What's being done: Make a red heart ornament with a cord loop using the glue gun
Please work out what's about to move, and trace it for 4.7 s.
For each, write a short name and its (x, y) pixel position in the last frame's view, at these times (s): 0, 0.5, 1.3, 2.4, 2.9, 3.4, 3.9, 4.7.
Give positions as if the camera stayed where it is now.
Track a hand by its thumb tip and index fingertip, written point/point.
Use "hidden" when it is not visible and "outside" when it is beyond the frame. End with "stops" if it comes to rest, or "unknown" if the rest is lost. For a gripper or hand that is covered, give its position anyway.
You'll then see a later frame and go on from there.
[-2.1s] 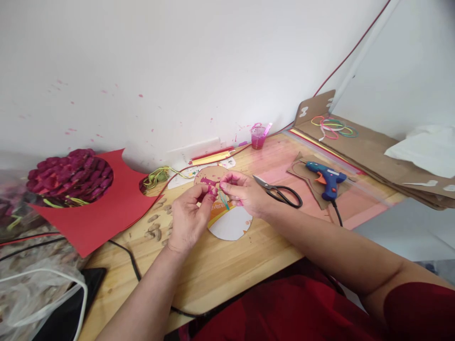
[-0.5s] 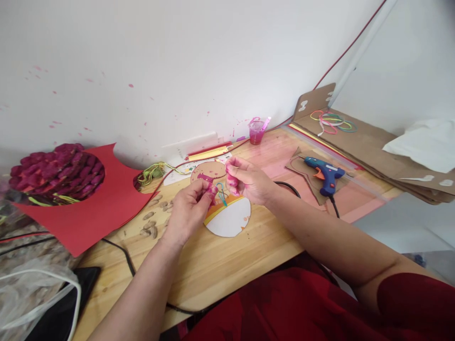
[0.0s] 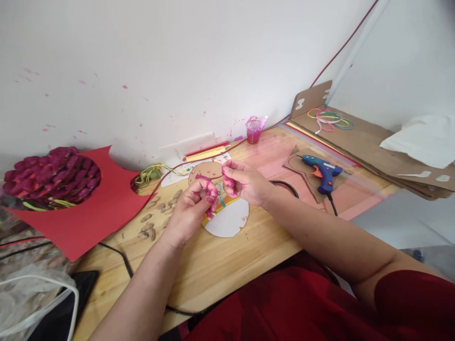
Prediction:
short dark brown cord: hidden hidden hidden (208, 161) (202, 162) (212, 180) stops
bunch of yellow-green cord pieces: (219, 190) (224, 190) (224, 194) (212, 182) (216, 185) (216, 198) (216, 191) (217, 184)
left hand: (221, 192)/(214, 193) (227, 199)/(223, 208) (226, 198)/(223, 195) (209, 187)/(206, 186) (192, 175)/(192, 174) (211, 181)/(224, 192) (215, 189)/(217, 188) (221, 191)/(217, 193)
right hand: (220, 168)/(227, 173) (219, 172)/(228, 173) (220, 167)/(227, 170) (218, 177)/(219, 178) (222, 173)/(223, 176) (217, 181)/(222, 185) (218, 179)/(224, 184) (218, 167)/(225, 177)

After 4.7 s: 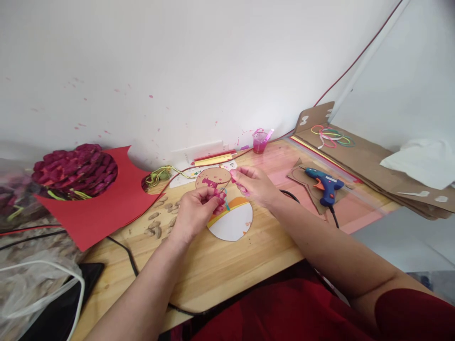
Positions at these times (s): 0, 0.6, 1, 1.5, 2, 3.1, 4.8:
blue hot glue gun: (328, 184) (328, 184) (328, 184) (328, 184) hidden (313, 196) (231, 190)
short dark brown cord: (220, 184) (219, 185) (222, 176) (227, 185) (233, 195) hidden hidden
left hand: (228, 194)/(224, 197) (218, 188)/(214, 191) (228, 194)/(225, 199) (226, 198)/(226, 178) (234, 203)/(230, 203) (218, 206)/(214, 214) (249, 208)/(245, 211)
right hand: (228, 172)/(233, 182) (224, 177)/(226, 184) (216, 188)/(219, 193) (224, 188)/(226, 191) (286, 176)/(283, 178) (315, 221)/(321, 216) unknown

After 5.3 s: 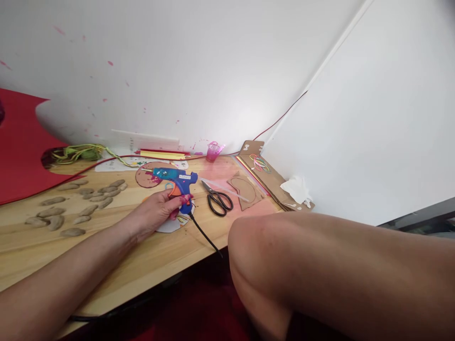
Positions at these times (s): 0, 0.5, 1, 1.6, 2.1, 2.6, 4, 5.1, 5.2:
blue hot glue gun: (181, 181) (177, 178) (190, 188) (216, 210) (209, 211) (216, 203) (199, 216) (209, 214) (218, 205)
long translucent glue stick: hidden hidden (226, 193) (269, 201) (257, 194) (252, 194) (247, 202) (262, 196) (266, 204)
left hand: (193, 196)/(187, 204) (191, 194)/(187, 200) (194, 211)/(196, 213) (163, 223)/(166, 209) (163, 229)/(166, 209) (160, 229)/(166, 210) (161, 227)/(167, 208) (162, 216)/(165, 205) (165, 201)/(169, 197)

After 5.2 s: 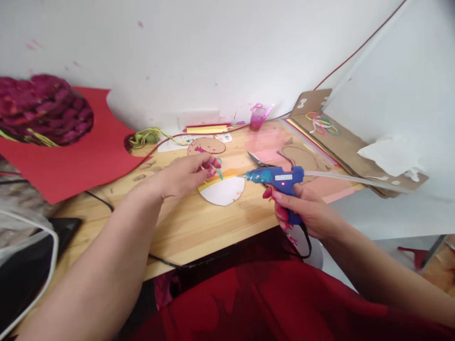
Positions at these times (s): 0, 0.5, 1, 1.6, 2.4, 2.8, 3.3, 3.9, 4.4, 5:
blue hot glue gun: (281, 181) (271, 165) (262, 185) (251, 166) (223, 167) (222, 168) (220, 171) (220, 170) (258, 153) (265, 194)
long translucent glue stick: (363, 180) (345, 194) (332, 207) (320, 166) (303, 155) (302, 155) (304, 162) (308, 165) (327, 160) (323, 183)
short dark brown cord: hidden hidden hidden (233, 200) (226, 196) (226, 198) (226, 199) (225, 198) (225, 193) (228, 195)
bunch of yellow-green cord pieces: hidden (248, 225) (239, 228) hidden hidden hidden hidden hidden hidden (224, 214)
left hand: (219, 177)/(221, 173) (251, 178)/(261, 181) (237, 191)/(244, 198) (224, 213)/(225, 212) (222, 218)/(225, 215) (223, 220)/(224, 215) (221, 221)/(226, 216) (222, 221)/(226, 217) (219, 221)/(226, 217) (218, 208)/(221, 204)
right hand: (271, 192)/(267, 197) (253, 182)/(251, 176) (240, 216)/(242, 207) (236, 193)/(243, 180) (222, 187)/(224, 178) (221, 188)/(224, 178) (221, 188)/(221, 177) (217, 185)/(220, 174) (252, 151)/(252, 168) (260, 197)/(267, 210)

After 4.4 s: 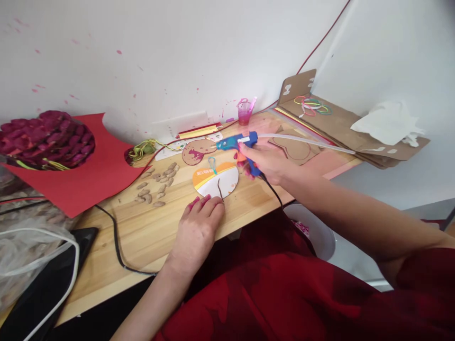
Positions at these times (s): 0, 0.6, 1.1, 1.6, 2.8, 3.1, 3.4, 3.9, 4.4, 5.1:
blue hot glue gun: (242, 145) (255, 182) (254, 183) (251, 180) (250, 167) (247, 170) (246, 172) (244, 172) (240, 170) (246, 175)
long translucent glue stick: (306, 140) (305, 163) (303, 162) (302, 160) (307, 143) (324, 128) (324, 128) (342, 120) (342, 118) (307, 137)
left hand: (217, 214)/(223, 209) (213, 202)/(215, 198) (221, 201)/(219, 188) (221, 201)/(219, 188) (222, 202)/(217, 189) (222, 202)/(218, 197) (223, 202)/(218, 200) stops
right hand: (236, 144)/(239, 160) (250, 185)/(259, 197) (248, 186)/(257, 198) (248, 182)/(255, 191) (245, 174)/(252, 184) (244, 180)/(253, 185) (244, 182)/(255, 187) (242, 181)/(253, 184) (238, 178)/(247, 179) (243, 182)/(254, 192)

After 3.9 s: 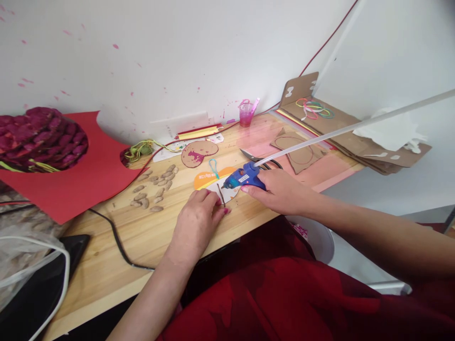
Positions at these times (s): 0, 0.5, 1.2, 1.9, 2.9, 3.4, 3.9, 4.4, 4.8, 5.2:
long translucent glue stick: (352, 126) (352, 124) (314, 142) (300, 154) (299, 156) (304, 154) (301, 154) (300, 155) (300, 156) (304, 154)
right hand: (244, 187)/(255, 189) (241, 183)/(249, 184) (245, 187)/(256, 198) (244, 173)/(252, 183) (247, 181)/(256, 191) (246, 174)/(254, 184) (242, 175)/(252, 185) (247, 182)/(255, 192) (247, 181)/(255, 192) (247, 176)/(255, 187)

